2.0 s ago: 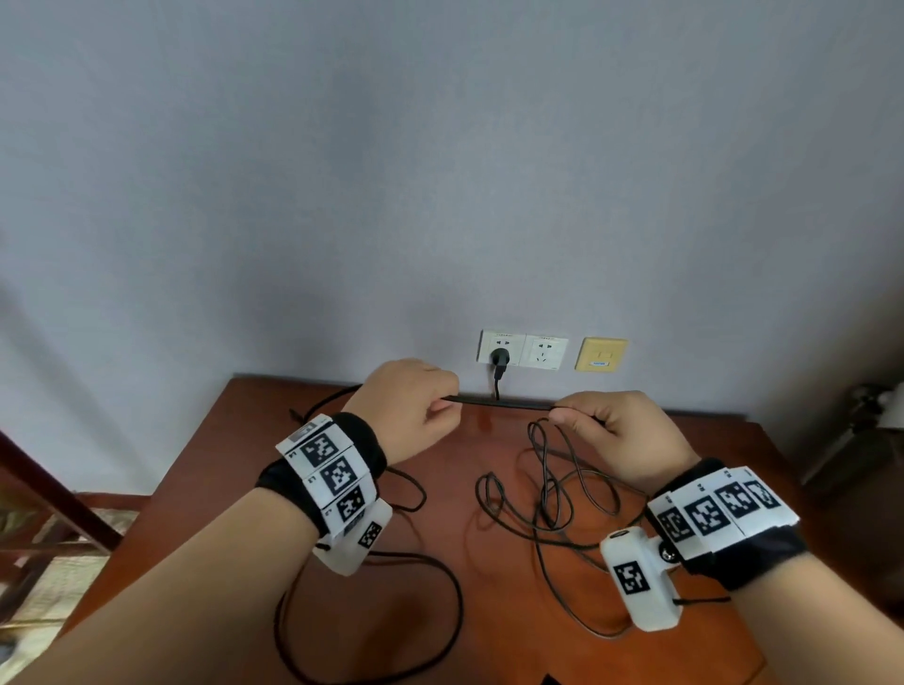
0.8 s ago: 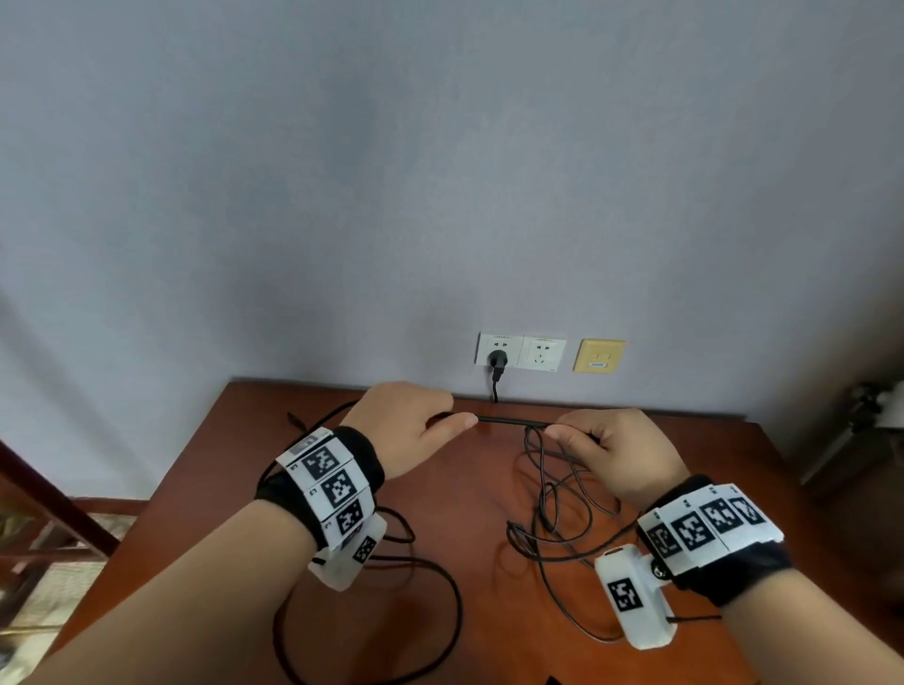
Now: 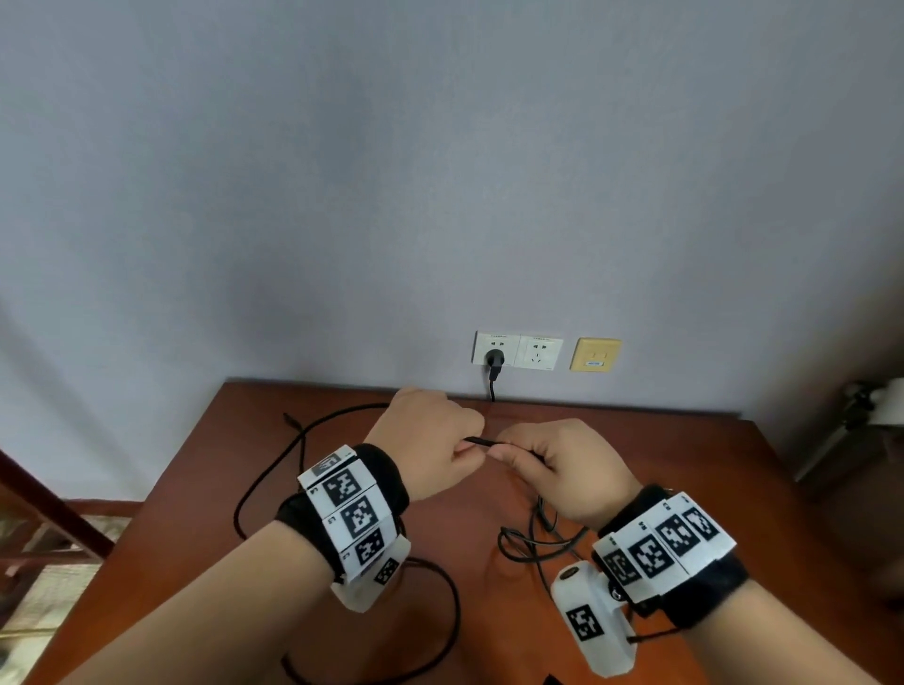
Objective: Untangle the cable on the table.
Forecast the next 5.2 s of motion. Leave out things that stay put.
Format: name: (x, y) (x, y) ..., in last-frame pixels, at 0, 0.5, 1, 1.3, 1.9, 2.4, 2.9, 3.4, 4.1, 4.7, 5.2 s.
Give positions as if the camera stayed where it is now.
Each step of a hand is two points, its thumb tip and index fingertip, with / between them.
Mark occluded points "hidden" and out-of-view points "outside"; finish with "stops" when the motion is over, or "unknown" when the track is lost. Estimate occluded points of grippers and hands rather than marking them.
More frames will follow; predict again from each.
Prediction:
long black cable: (482, 442) (479, 424) (501, 421) (497, 426) (504, 419) (506, 419) (494, 404) (506, 402) (506, 405) (535, 401) (519, 384)
left hand: (471, 445)/(444, 446) (432, 421)/(405, 426) (500, 431)/(499, 425) (509, 435)/(475, 441) (482, 417)/(425, 426) (511, 435)/(494, 429) (472, 404)/(407, 406) (490, 390)/(469, 394) (486, 408)/(433, 413) (514, 398)/(487, 408) (474, 366)/(476, 365)
right hand: (492, 444)/(503, 470) (531, 430)/(534, 451) (502, 421)/(514, 452) (510, 423)/(520, 455) (529, 417)/(538, 443) (494, 424)/(498, 448) (546, 416)/(553, 448) (521, 409)/(539, 443) (533, 408)/(540, 429) (571, 396)/(545, 381) (544, 407)/(525, 399)

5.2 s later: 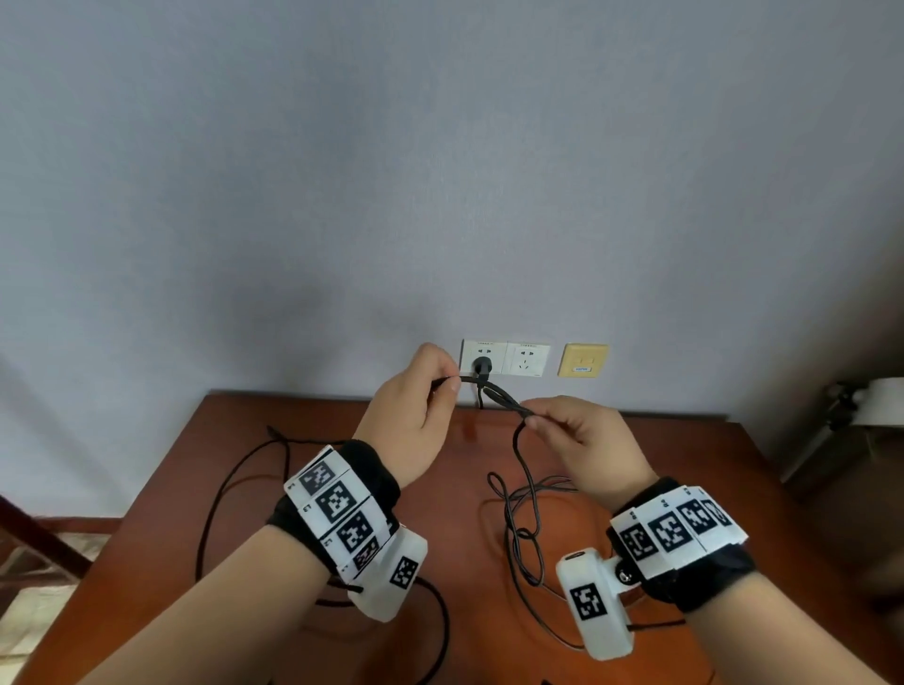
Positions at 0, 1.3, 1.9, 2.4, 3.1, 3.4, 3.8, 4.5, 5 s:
long black cable: (501, 397) (519, 399) (522, 373) (487, 400) (502, 358) (494, 402) (461, 398) (504, 373) (489, 403)
left hand: (455, 379)/(457, 378) (470, 409)/(492, 401) (461, 407)/(473, 415) (481, 401)/(488, 406) (446, 383)/(453, 405) (478, 398)/(485, 398) (462, 409)/(492, 376) (442, 380)/(454, 393) (471, 418)/(503, 384)
right hand: (528, 419)/(509, 411) (578, 411)/(561, 390) (622, 355)/(627, 377) (498, 419)/(490, 394) (580, 348)/(569, 357) (503, 405)/(489, 374) (472, 423)/(457, 406) (567, 373)/(564, 351) (503, 413)/(489, 386)

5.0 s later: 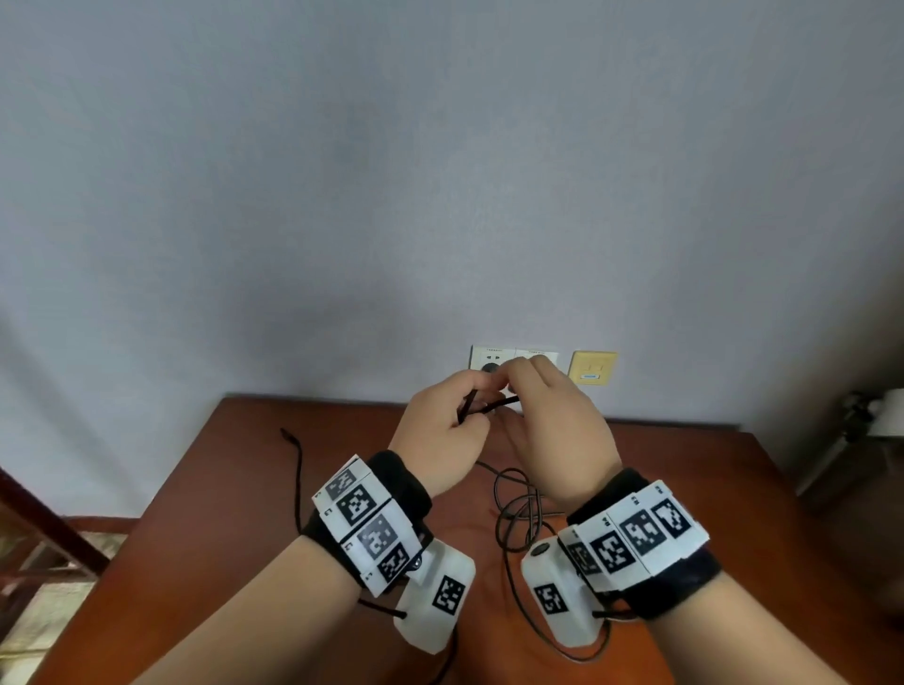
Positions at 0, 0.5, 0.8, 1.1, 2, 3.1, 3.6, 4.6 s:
long black cable: (494, 404) (468, 403) (492, 412) (513, 366) (496, 389) (485, 384) (506, 353) (505, 354)
left hand: (477, 418)/(509, 386) (466, 428)/(494, 377) (455, 419)/(493, 383) (462, 409)/(481, 406) (496, 392)/(497, 393) (455, 374)/(488, 360) (407, 369)/(434, 352) (426, 381)/(452, 350)
right hand: (508, 414)/(495, 388) (495, 444)/(478, 429) (508, 419)/(502, 411) (585, 366)/(578, 356) (501, 390)/(502, 382) (511, 376)/(502, 377) (607, 352)/(596, 368) (579, 365)/(566, 355)

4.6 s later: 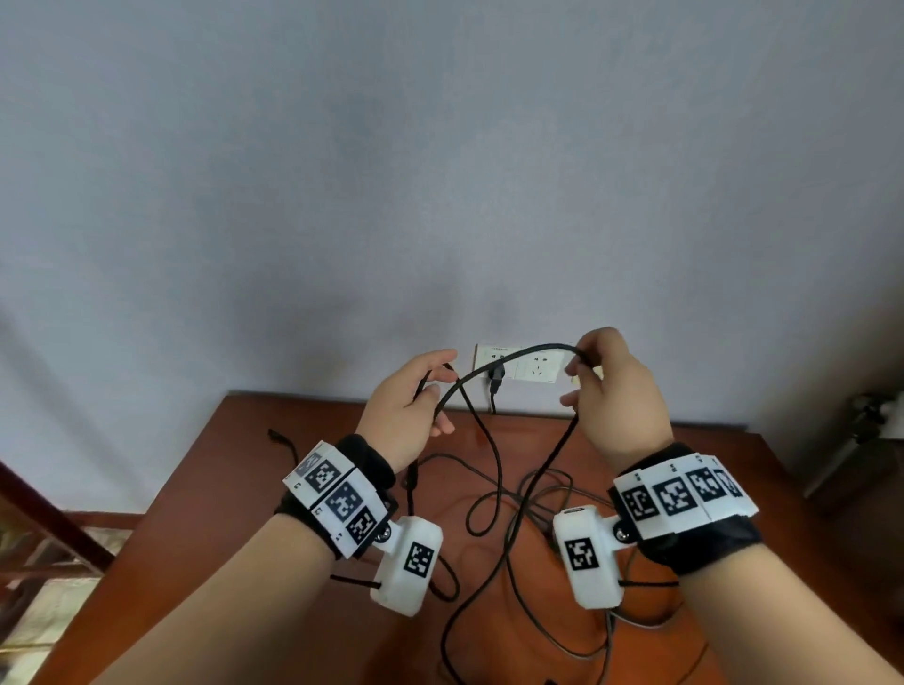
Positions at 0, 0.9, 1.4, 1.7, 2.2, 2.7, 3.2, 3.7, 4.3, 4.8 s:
long black cable: (511, 356) (490, 407) (510, 349) (508, 387) (503, 391) (490, 337) (551, 350) (557, 390) (491, 369) (493, 292)
left hand: (430, 382)/(458, 351) (470, 377)/(498, 338) (420, 381)/(449, 351) (451, 385)/(470, 345) (448, 384)/(484, 346) (428, 396)/(462, 366) (380, 358)/(423, 343) (368, 367)/(420, 358) (425, 312)/(470, 294) (425, 310)/(443, 336)
right hand: (588, 368)/(575, 357) (488, 416)/(496, 404) (588, 362)/(600, 385) (546, 398)/(547, 356) (526, 387)/(541, 395) (605, 343)/(610, 363) (684, 321)/(673, 330) (719, 295)/(710, 307) (459, 489)/(430, 465) (523, 366)/(522, 325)

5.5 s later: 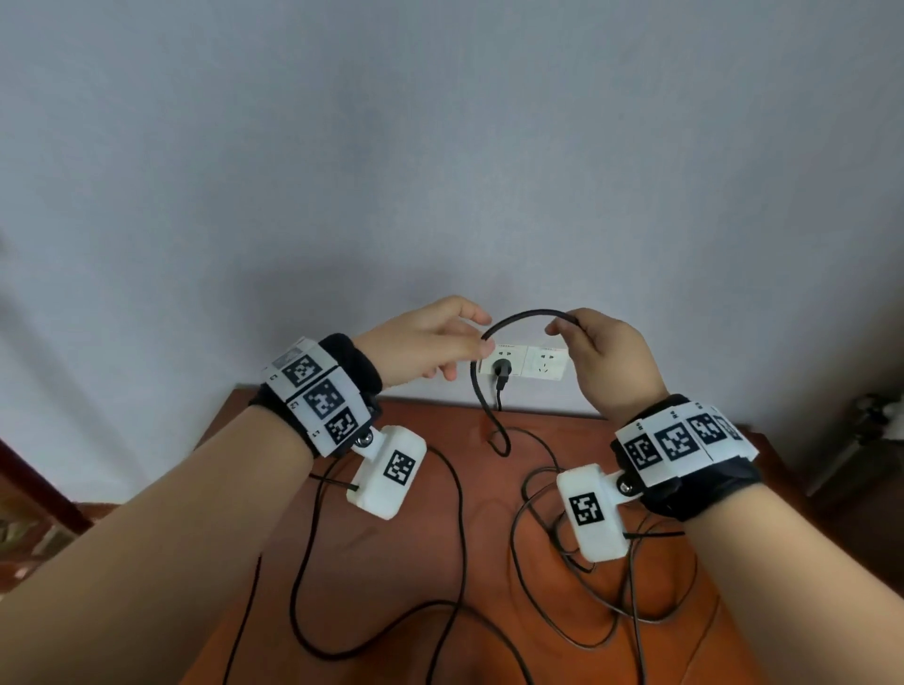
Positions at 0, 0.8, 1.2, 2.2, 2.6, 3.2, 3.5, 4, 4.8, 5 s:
long black cable: (508, 319) (505, 330) (502, 258) (476, 379) (508, 303) (485, 347) (486, 345) (509, 376) (489, 385) (513, 383)
left hand: (492, 349)/(494, 326) (417, 301)/(400, 328) (433, 286)/(431, 303) (386, 305)/(439, 294) (447, 302)/(502, 297) (348, 346)/(371, 355) (406, 362)/(440, 349) (506, 367)/(473, 396) (443, 359)/(419, 396) (482, 357)/(481, 383)
right hand: (563, 316)/(548, 329) (601, 340)/(590, 352) (576, 272)/(563, 275) (588, 314)/(580, 335) (517, 334)/(504, 332) (587, 353)/(581, 368) (554, 347)/(547, 362) (502, 372)/(521, 399) (551, 390)/(549, 406) (537, 384)/(538, 403)

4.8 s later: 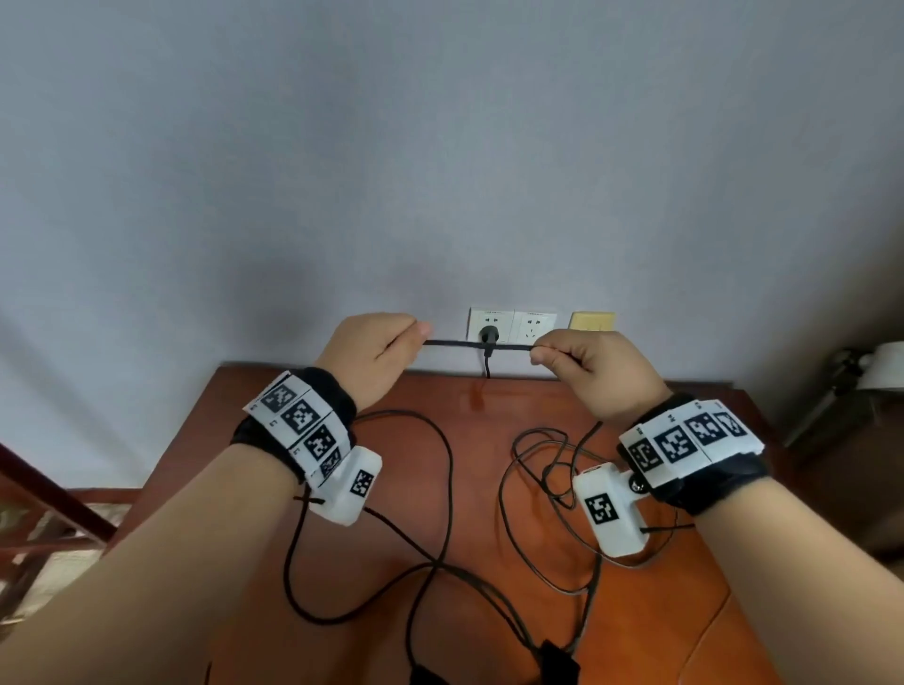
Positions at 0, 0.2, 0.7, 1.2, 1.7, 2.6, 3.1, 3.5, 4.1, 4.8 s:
long black cable: (473, 345) (498, 342) (519, 368) (497, 353) (519, 347) (491, 340) (509, 356) (495, 353) (530, 347) (501, 351)
left hand: (426, 319)/(403, 359) (466, 317)/(466, 344) (517, 353)/(479, 380) (451, 333)/(414, 358) (506, 323)/(502, 342) (445, 315)/(450, 321) (496, 343)/(463, 344) (450, 339)/(420, 341) (518, 325)/(511, 343) (466, 342)/(447, 355)
right hand: (535, 347)/(534, 364) (521, 342)/(523, 361) (516, 369)/(512, 386) (544, 351)/(539, 363) (509, 342)/(492, 354) (535, 349)/(525, 362) (526, 360)/(529, 376) (556, 358)/(545, 371) (514, 343)/(514, 363) (536, 354)/(535, 369)

